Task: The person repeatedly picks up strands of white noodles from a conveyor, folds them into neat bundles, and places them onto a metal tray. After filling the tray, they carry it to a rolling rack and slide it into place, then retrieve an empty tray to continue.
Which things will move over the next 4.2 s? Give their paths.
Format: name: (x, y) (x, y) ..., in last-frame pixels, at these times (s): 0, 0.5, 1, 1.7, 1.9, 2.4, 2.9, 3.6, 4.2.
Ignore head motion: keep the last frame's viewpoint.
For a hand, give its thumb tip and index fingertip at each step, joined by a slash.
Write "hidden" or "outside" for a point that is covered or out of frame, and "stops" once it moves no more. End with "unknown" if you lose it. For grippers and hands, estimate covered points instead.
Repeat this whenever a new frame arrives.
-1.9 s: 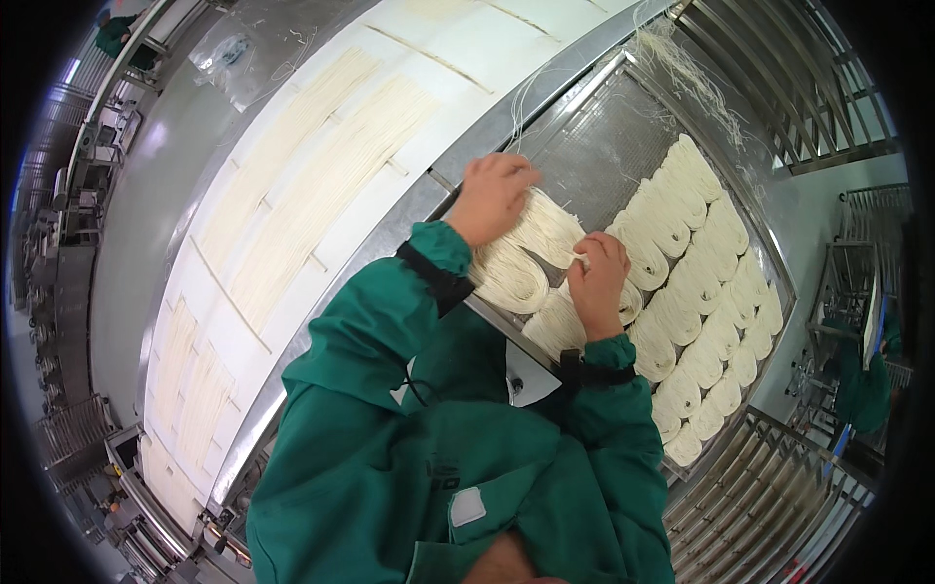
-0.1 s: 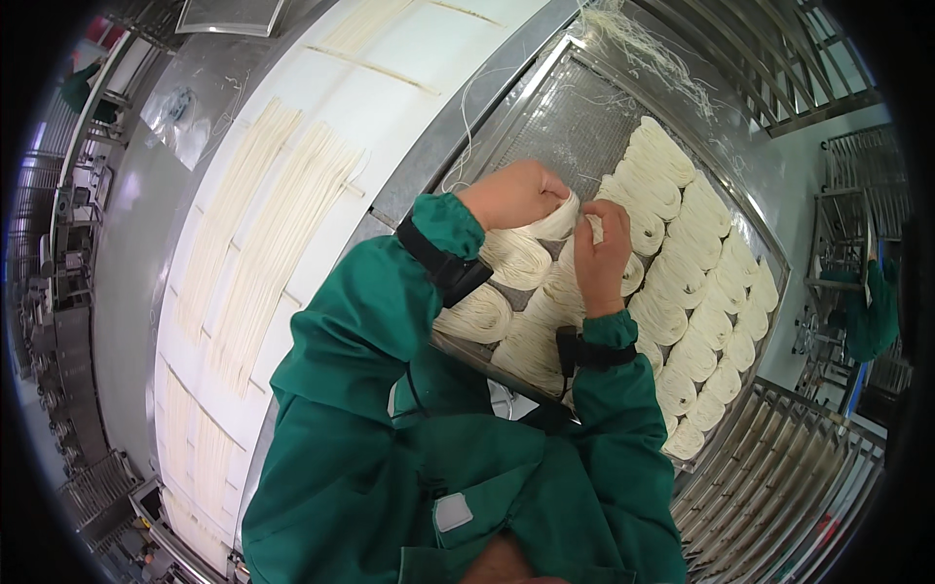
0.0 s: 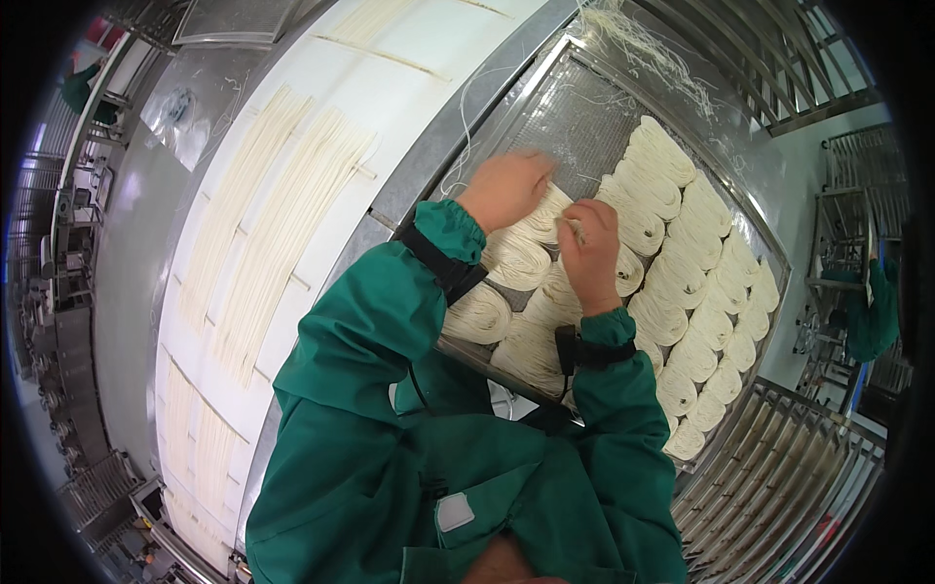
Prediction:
white noodle bundle: (285, 241) (285, 241) (440, 51) (523, 121) (554, 142) (562, 161) stops
white noodle bundle: hidden hidden (224, 366) (224, 366) (224, 366) (224, 366) (397, 63) (621, 48) (593, 113)
left hand: (540, 181)/(548, 171) (389, 150)/(364, 110) (424, 75)/(420, 89) (482, 82)/(483, 88) (531, 118)/(539, 116) (541, 133)/(554, 122) (390, 92)/(350, 73) (603, 31)/(607, 41) (580, 101)/(586, 101)
right hand: (566, 228)/(568, 217) (591, 233)/(593, 226) (600, 224)/(603, 215) (576, 174)/(569, 155) (592, 182)/(586, 158) (585, 185)/(585, 179) (615, 196)/(615, 185) (570, 94)/(601, 55) (619, 144)/(616, 122)

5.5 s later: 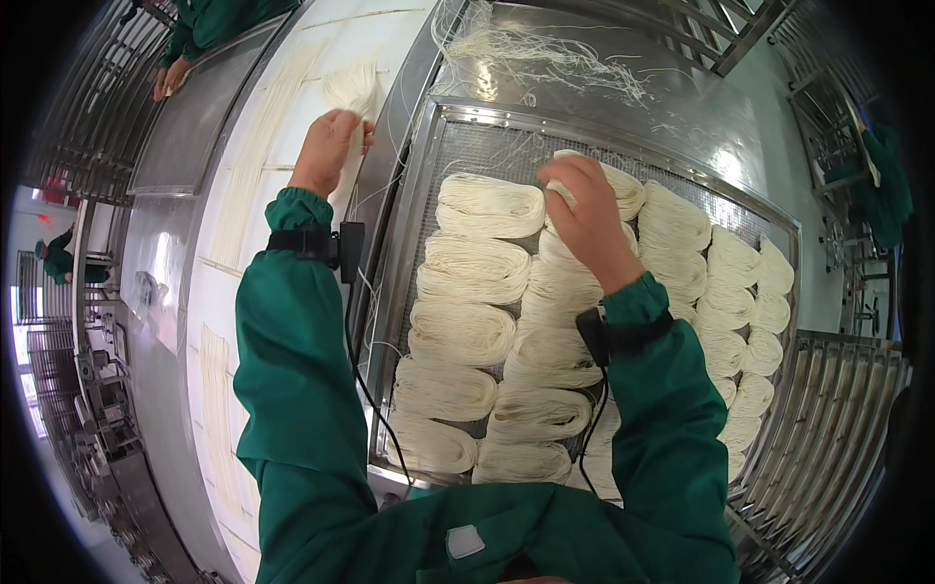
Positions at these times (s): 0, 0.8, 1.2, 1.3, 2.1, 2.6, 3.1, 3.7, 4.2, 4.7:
white noodle bundle: (349, 124) (458, 145) (501, 156) (490, 158) (480, 115) (480, 115) (480, 115) (480, 115) (480, 115) hidden
metal mesh tray: (584, 307) (584, 307) (584, 307) (584, 307) (614, 319) (607, 312) (609, 303) (702, 406) (705, 430) (717, 411)
left hand: (356, 115)/(364, 125) (404, 117)/(410, 119) (485, 118)/(497, 114) (467, 128)/(473, 121) (372, 392)/(349, 367) (381, 438)/(370, 431) (383, 408)/(404, 393) (684, 332)/(683, 318) (716, 359)/(713, 353) (717, 414)/(718, 414)
right hand: (548, 191)/(543, 166) (530, 159)/(519, 141) (541, 153)/(540, 145) (532, 158)/(529, 151) (763, 398)/(768, 392) (756, 389)/(749, 388) (733, 422)/(722, 429) (658, 549)/(638, 554) (660, 545)/(644, 550) (694, 515)/(686, 516)

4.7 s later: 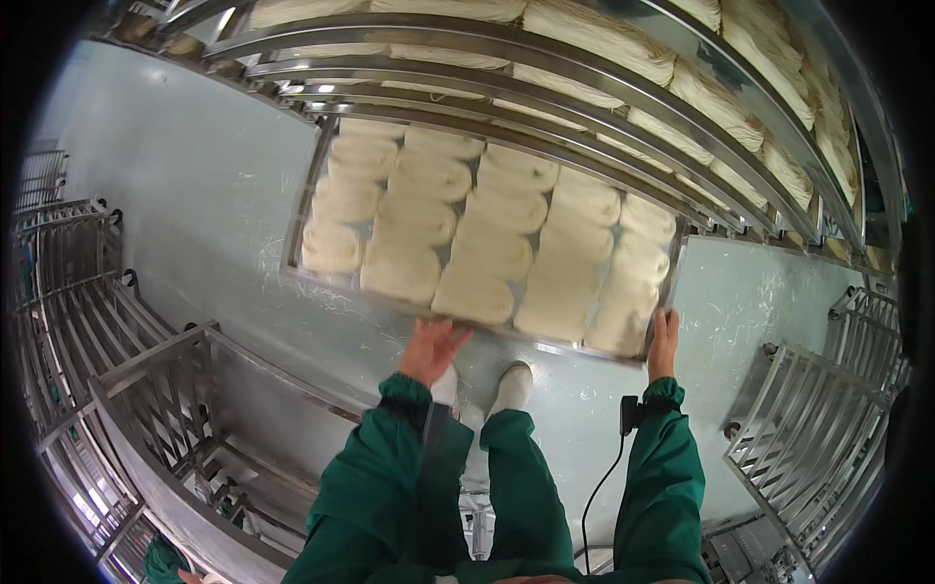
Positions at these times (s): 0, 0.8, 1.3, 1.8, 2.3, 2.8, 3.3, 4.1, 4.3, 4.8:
left hand: (434, 320)/(438, 315) (234, 194)/(237, 156) unknown
right hand: (658, 320)/(661, 319) (804, 414)/(799, 402) unknown

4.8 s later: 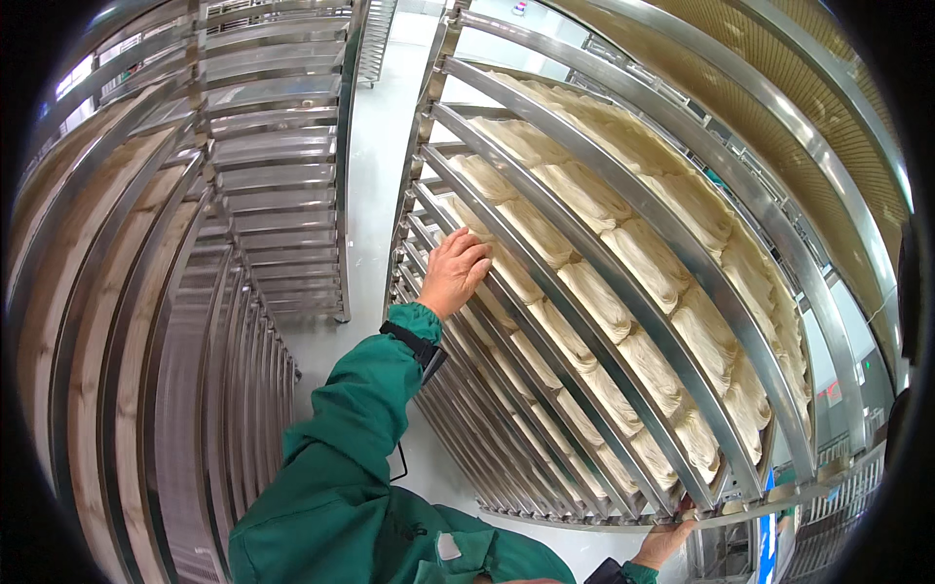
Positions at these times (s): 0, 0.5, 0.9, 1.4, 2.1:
steel rolling rack with noodle trays: (614, 285) (622, 249) (585, 199) (505, 125) (491, 84)
steel rolling rack with empty trays: (278, 161) (278, 161) (278, 161) (278, 161) (246, 192)
left hand: (488, 262)/(488, 249) (486, 217)/(484, 200) (448, 361)/(449, 353) (315, 267)/(307, 257) (257, 175)/(224, 158)
right hand: (693, 523)/(697, 497) (674, 462)/(671, 457) (623, 340)/(643, 337) (496, 185)/(522, 175) (366, 132)/(366, 128)

